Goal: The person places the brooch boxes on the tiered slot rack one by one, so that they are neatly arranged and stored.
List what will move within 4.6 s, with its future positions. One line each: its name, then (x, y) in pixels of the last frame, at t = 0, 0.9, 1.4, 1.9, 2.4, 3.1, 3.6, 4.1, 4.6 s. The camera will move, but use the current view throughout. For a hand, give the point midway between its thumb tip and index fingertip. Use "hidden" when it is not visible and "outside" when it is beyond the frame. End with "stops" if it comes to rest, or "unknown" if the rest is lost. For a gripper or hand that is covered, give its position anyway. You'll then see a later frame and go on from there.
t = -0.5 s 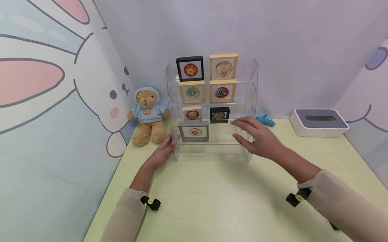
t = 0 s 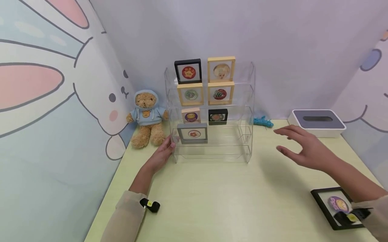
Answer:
black-framed box with purple brooch: (339, 206) (339, 206) (339, 206) (337, 202) (334, 199) (327, 194) (322, 186) (300, 145) (273, 130)
right hand: (280, 142) (340, 190) (353, 203) unknown

